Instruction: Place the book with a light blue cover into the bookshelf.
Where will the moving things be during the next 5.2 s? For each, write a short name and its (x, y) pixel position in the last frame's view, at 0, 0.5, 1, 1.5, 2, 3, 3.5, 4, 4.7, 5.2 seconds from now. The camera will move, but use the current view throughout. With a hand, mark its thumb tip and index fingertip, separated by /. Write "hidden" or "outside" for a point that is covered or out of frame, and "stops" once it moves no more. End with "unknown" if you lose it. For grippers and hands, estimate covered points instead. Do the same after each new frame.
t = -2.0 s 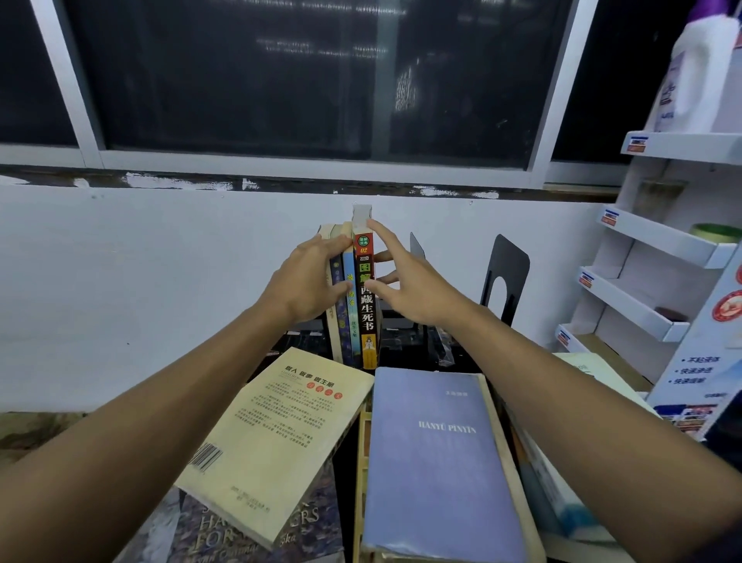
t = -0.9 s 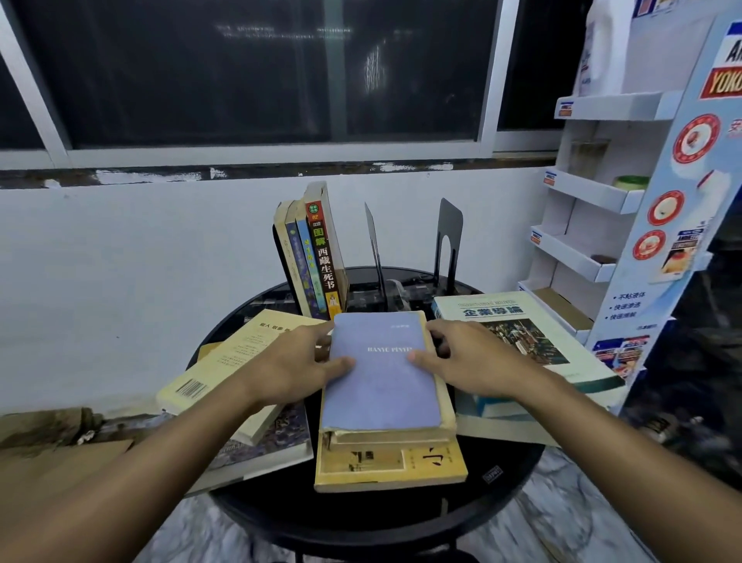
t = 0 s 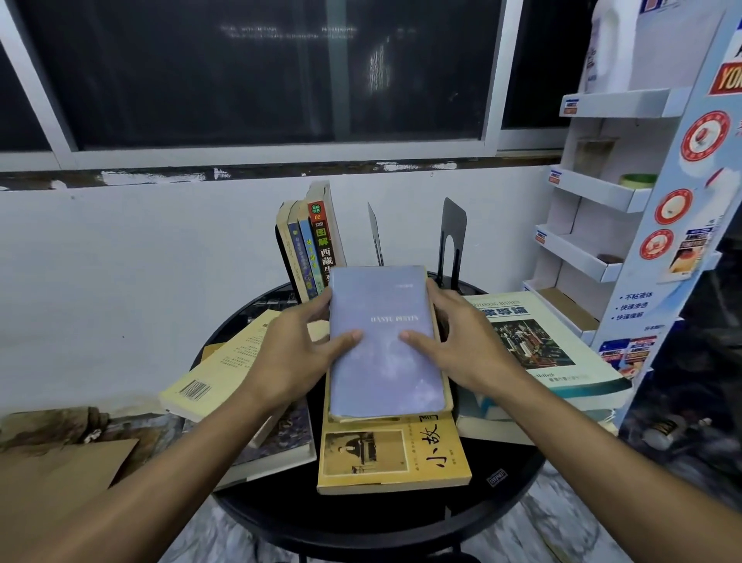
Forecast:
thick light blue dictionary: (386, 341) (374, 312) (371, 315) (364, 325) (403, 334) (429, 319) (401, 284) (363, 257) (348, 253) (349, 265)
left hand: (359, 331)/(342, 281) (333, 310)/(319, 265) (338, 340)/(335, 291) (354, 379)/(341, 296) (405, 393)/(377, 294) (455, 378)/(409, 279) (327, 253)/(303, 200) (320, 235)/(312, 189) stops
right hand: (403, 330)/(413, 274) (396, 310)/(432, 236) (394, 325)/(413, 268) (329, 344)/(396, 255) (404, 331)/(417, 267) (428, 282)/(479, 297) (401, 248)/(440, 255) (358, 219)/(393, 227) (339, 217)/(363, 228) (336, 232)/(357, 238)

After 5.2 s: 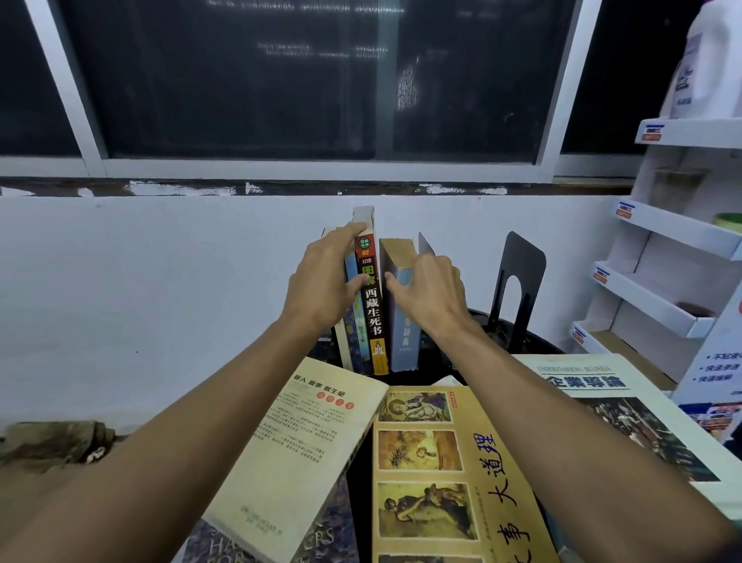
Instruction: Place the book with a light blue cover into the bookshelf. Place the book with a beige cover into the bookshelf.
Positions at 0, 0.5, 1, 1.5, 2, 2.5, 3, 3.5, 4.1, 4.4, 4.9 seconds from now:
thick light blue dictionary: (400, 309) (404, 310) (401, 311) (406, 320) (413, 325) stops
beige paperback book: (296, 453) (296, 453) (296, 453) (296, 453) (283, 460) (283, 460) (302, 455) (301, 455) (293, 444) (291, 435) (377, 425)
left hand: (367, 273)/(360, 220) (367, 272)/(362, 222) (366, 274)/(359, 223) (354, 281)/(350, 229) (293, 375)/(288, 356) (285, 414)/(276, 412) (275, 440)/(275, 430) (272, 408)/(273, 405) (268, 403)/(266, 368) (275, 387)/(258, 334) (347, 366)/(336, 303)
right hand: (388, 270)/(412, 277) (386, 286)/(396, 249) (395, 290)/(389, 254) (399, 306)/(401, 259) (362, 400)/(384, 383) (330, 437)/(354, 408) (337, 412)/(347, 386) (343, 398)/(356, 385) (339, 382)/(359, 349) (345, 363)/(369, 322) (398, 342)/(434, 292)

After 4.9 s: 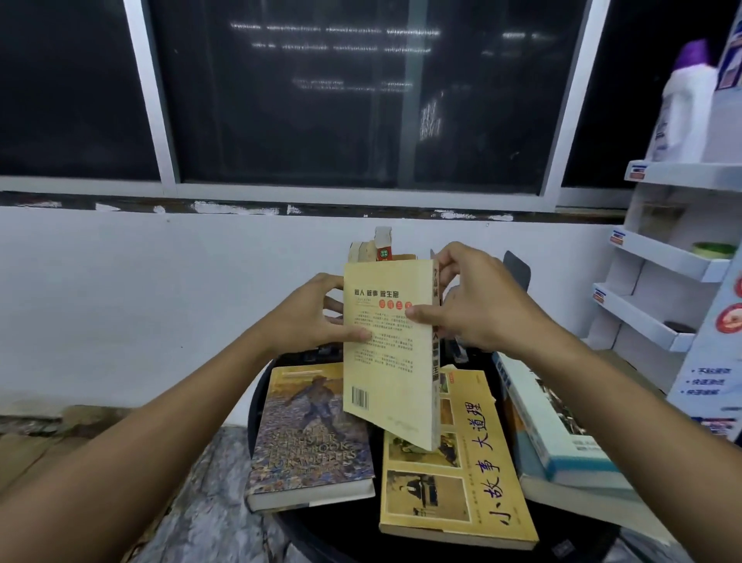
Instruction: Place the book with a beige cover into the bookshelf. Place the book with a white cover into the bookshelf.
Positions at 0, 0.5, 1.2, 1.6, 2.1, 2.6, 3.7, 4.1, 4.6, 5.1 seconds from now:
beige paperback book: (391, 348) (461, 342) (459, 313) (448, 304) (428, 297) (427, 299) (423, 302) (424, 301) (432, 296) (432, 296)
left hand: (372, 332)/(365, 291) (407, 295)/(410, 254) (414, 308)/(413, 264) (408, 309)/(410, 264) (408, 310)/(411, 265) (406, 311)/(411, 265) (410, 312)/(412, 265) (413, 312)/(412, 265) (441, 311)/(438, 279) (512, 359)/(489, 345)
right hand: (406, 311)/(431, 279) (463, 301)/(495, 273) (457, 276)/(485, 254) (452, 272)/(472, 250) (428, 279)/(444, 266) (426, 289)/(441, 280) (428, 303)/(417, 257) (428, 304)/(416, 257) (460, 312)/(451, 274) (584, 362)/(590, 342)

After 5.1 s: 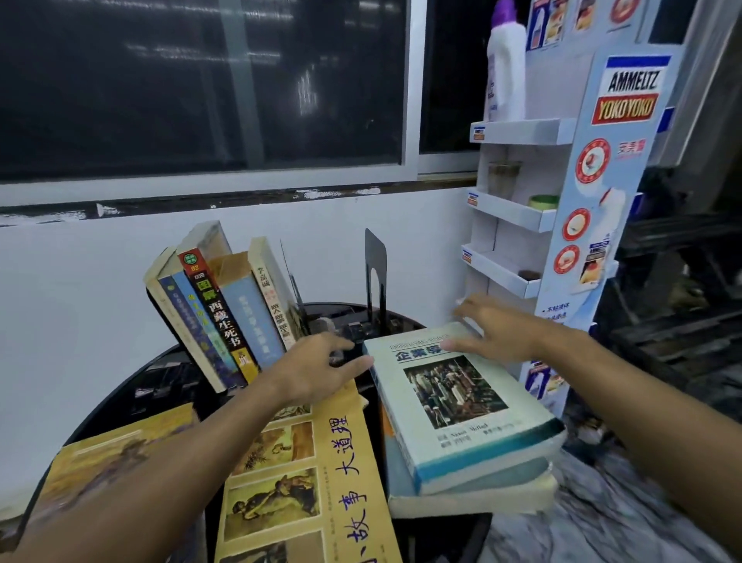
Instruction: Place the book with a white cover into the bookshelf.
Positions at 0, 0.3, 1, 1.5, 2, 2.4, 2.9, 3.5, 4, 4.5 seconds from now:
white book with teal trim: (459, 398) (460, 398) (463, 395) (465, 358) (454, 325) (451, 324) (445, 326) (471, 344) (484, 344) (477, 348)
left hand: (372, 357)/(353, 341) (392, 359)/(369, 375) (396, 360)/(376, 356) (394, 316)/(376, 281) (387, 293)/(370, 240) (405, 327)/(405, 280) (411, 375)/(409, 304) (475, 431)/(447, 325) (500, 425)/(457, 324) (473, 418)/(419, 319)
right hand: (442, 342)/(452, 313) (465, 350)/(475, 345) (465, 346)/(460, 332) (491, 303)/(492, 270) (490, 283)/(507, 242) (479, 293)/(523, 227) (411, 339)/(460, 265) (449, 327)/(481, 258) (457, 311)/(492, 271) (470, 291)/(496, 273)

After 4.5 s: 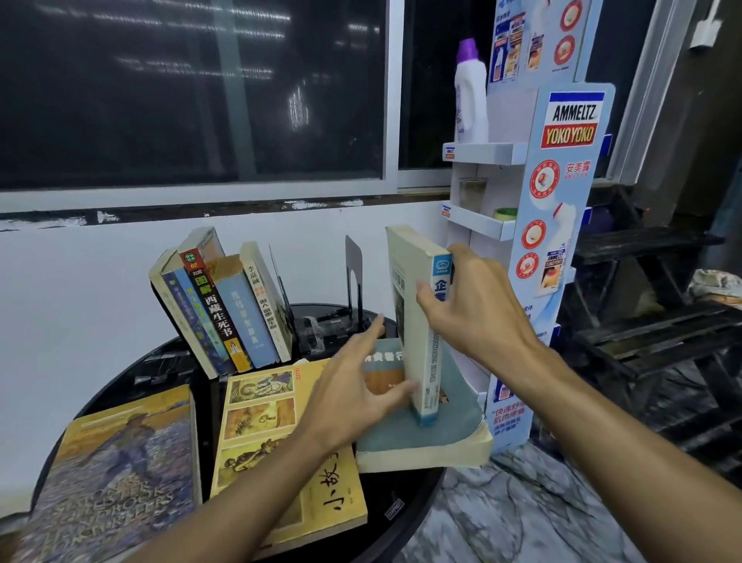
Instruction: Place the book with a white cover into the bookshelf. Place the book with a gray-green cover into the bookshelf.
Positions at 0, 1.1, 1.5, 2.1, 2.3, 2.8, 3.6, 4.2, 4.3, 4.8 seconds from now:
white book with teal trim: (420, 322) (312, 278) (299, 286) (291, 289) (286, 288) (286, 289) (288, 277) stops
gray-green book with orange band: (413, 404) (413, 404) (413, 404) (413, 404) (413, 404) (413, 404) (413, 404) (413, 404) (413, 404) (419, 371)
left hand: (421, 382)/(382, 306) (261, 289)/(251, 247) (254, 289)/(248, 253) (254, 290)/(249, 252) (255, 289)/(250, 248) (257, 290)/(251, 250) (266, 285)/(248, 245) (352, 326)/(344, 298) (361, 339)/(351, 310) (376, 357)/(356, 353)
right hand: (417, 280)/(439, 266) (315, 240)/(327, 233) (298, 255)/(312, 251) (287, 258)/(301, 253) (278, 261)/(282, 231) (287, 285)/(274, 237) (292, 288)/(286, 234) (386, 317)/(388, 296) (401, 327)/(406, 306) (436, 354)/(447, 349)

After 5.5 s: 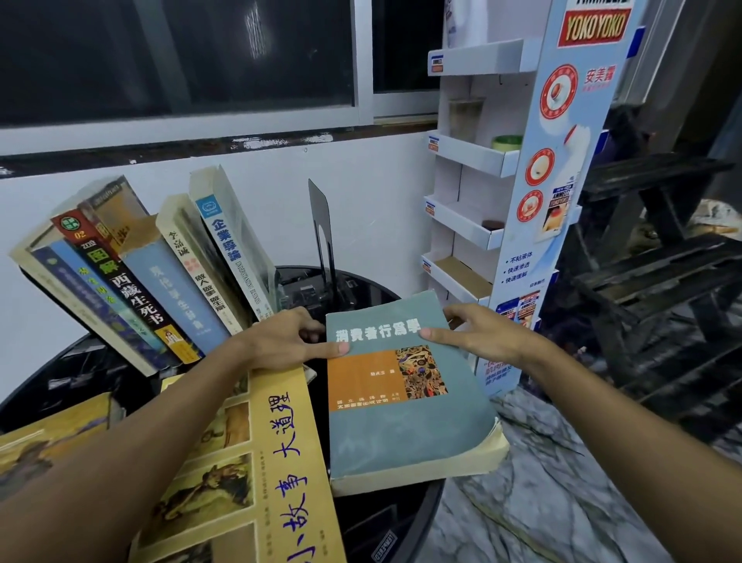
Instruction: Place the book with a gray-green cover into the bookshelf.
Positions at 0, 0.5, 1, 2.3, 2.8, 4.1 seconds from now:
gray-green book with orange band: (407, 384) (404, 367) (390, 312) (371, 303) (370, 314) (387, 318)
left hand: (348, 344)/(344, 339) (342, 334)/(342, 314) (315, 288)/(291, 223) (329, 312)/(316, 253) (348, 359)/(328, 270) (321, 324)/(311, 274)
right hand: (421, 328)/(423, 324) (424, 309)/(429, 295) (425, 254)/(435, 219) (310, 292)/(377, 237) (338, 289)/(378, 227) (368, 259)/(407, 246)

